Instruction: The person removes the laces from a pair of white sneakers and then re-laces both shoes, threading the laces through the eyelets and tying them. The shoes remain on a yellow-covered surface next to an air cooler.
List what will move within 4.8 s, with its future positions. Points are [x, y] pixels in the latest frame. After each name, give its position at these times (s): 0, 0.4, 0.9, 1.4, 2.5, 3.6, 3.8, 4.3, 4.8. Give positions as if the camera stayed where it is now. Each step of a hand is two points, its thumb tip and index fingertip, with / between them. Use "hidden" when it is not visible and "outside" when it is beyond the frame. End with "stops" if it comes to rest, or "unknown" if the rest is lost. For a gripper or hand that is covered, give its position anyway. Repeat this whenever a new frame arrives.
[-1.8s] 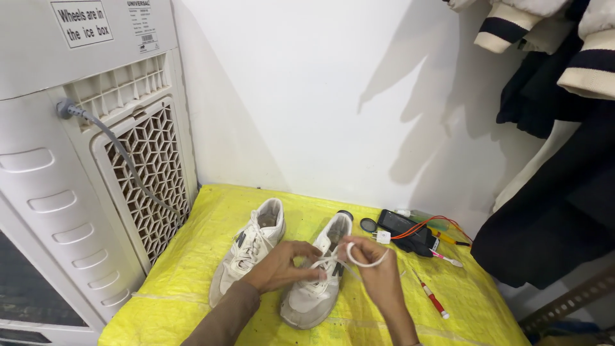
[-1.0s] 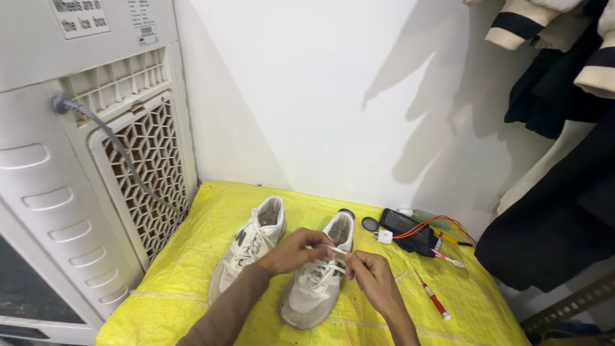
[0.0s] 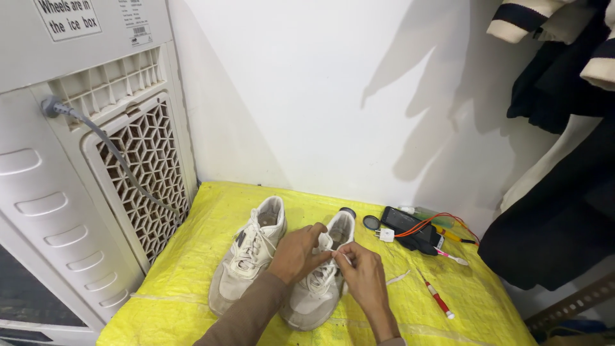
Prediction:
left hand: [332, 255]/[324, 232] [315, 243]/[316, 239] [310, 243]/[307, 245] [293, 258]/[288, 236] [328, 254]/[319, 232] [311, 243]/[313, 245] [312, 243]/[314, 244] [315, 244]/[317, 245] [313, 236]/[313, 234]
right hand: [337, 254]/[342, 256] [324, 251]/[328, 252] [329, 246]/[326, 242] [344, 252]/[342, 246] [356, 285]/[358, 270] [320, 260]/[321, 245] [321, 248]/[323, 246] [324, 247]/[329, 248] [338, 242]/[330, 235]

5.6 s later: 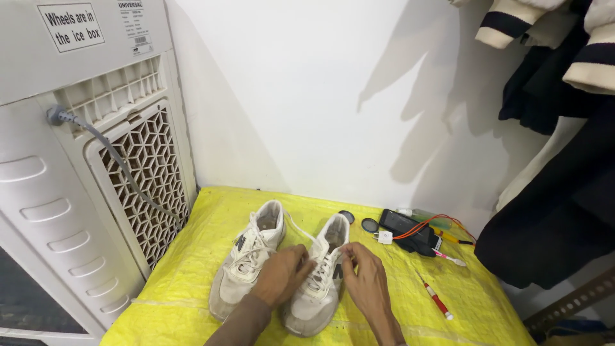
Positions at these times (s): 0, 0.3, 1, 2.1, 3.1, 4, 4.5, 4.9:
white shoelace: [320, 259] [314, 257] [320, 247] [324, 250] [328, 261] [336, 262] [340, 262] [322, 267]
left hand: [313, 264]/[305, 257] [315, 221]/[320, 216] [293, 236]/[283, 221] [324, 241]/[333, 237] [327, 247]/[329, 245] [332, 271]/[336, 253] [325, 272]/[328, 241] [312, 251]/[307, 254]
right hand: [345, 258]/[344, 252] [338, 255]/[317, 255] [343, 253]/[338, 259] [332, 258]/[337, 257] [340, 262]/[338, 257] [351, 259]/[345, 258] [422, 287]/[433, 293] [344, 276]/[351, 271]

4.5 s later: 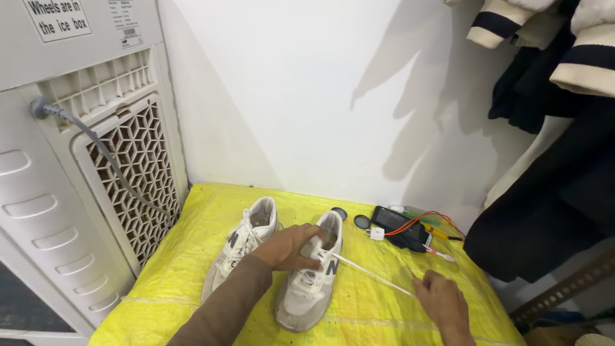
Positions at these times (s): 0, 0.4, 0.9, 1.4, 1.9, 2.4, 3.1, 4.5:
white shoelace: [336, 259] [318, 263] [317, 252] [315, 259] [318, 252] [323, 246] [321, 238] [326, 246]
left hand: [321, 268]/[324, 238] [308, 248]/[303, 250] [329, 222]/[333, 239] [320, 210]/[332, 203] [323, 224]/[329, 223] [327, 236]/[329, 239] [295, 204]/[300, 209] [331, 237]/[333, 235]
right hand: [417, 283]/[427, 289] [340, 272]/[347, 267] [352, 222]/[353, 205] [340, 250]/[330, 226] [330, 258]/[321, 257] [333, 237]/[333, 234] [360, 225]/[347, 241] [339, 238]/[332, 234]

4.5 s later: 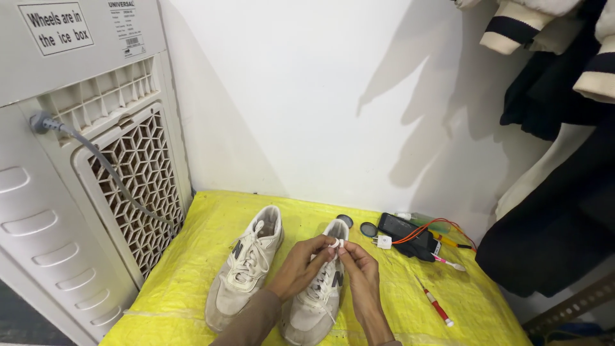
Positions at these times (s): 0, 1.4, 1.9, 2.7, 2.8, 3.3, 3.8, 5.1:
white sneaker: [317, 290] [317, 290] [317, 290] [319, 275] [317, 275] [316, 272] [320, 286] [289, 278]
white sneaker: [245, 267] [245, 267] [245, 267] [245, 267] [245, 267] [245, 267] [245, 267] [233, 276]
white shoelace: [329, 259] [324, 263] [280, 274] stops
left hand: [333, 251]/[336, 247] [321, 244]/[324, 241] [300, 248]/[309, 222] [329, 304]/[299, 257] [329, 303]/[298, 256] [328, 302]/[293, 256] [322, 267]/[318, 239] [261, 237]/[266, 236]
right hand: [342, 250]/[334, 245] [333, 256]/[337, 250] [345, 244]/[344, 237] [324, 245]/[315, 238] [322, 243]/[310, 238] [313, 240]/[314, 232] [324, 250]/[315, 237] [301, 254]/[295, 232]

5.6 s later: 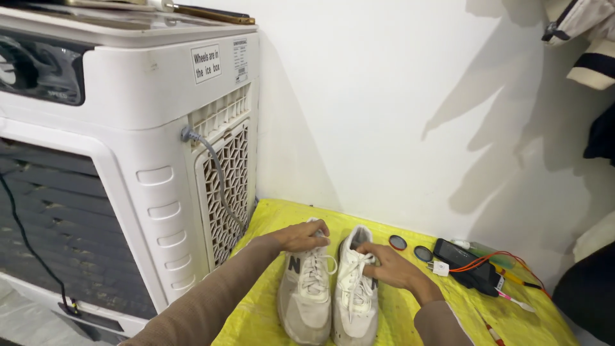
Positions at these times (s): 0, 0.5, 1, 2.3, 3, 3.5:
white sneaker: [307, 285] [302, 290] [303, 287] [311, 285] [317, 265] [318, 270]
left hand: [325, 244]/[323, 234] [294, 269]/[316, 231] [291, 269]/[309, 244] [302, 261]/[289, 248] [322, 332]/[301, 262] [336, 297]/[318, 260]
right hand: [365, 272]/[357, 252] [314, 268]/[312, 244] [322, 265]/[319, 255] [371, 285]/[383, 271] [338, 328]/[372, 284] [365, 284]/[385, 267]

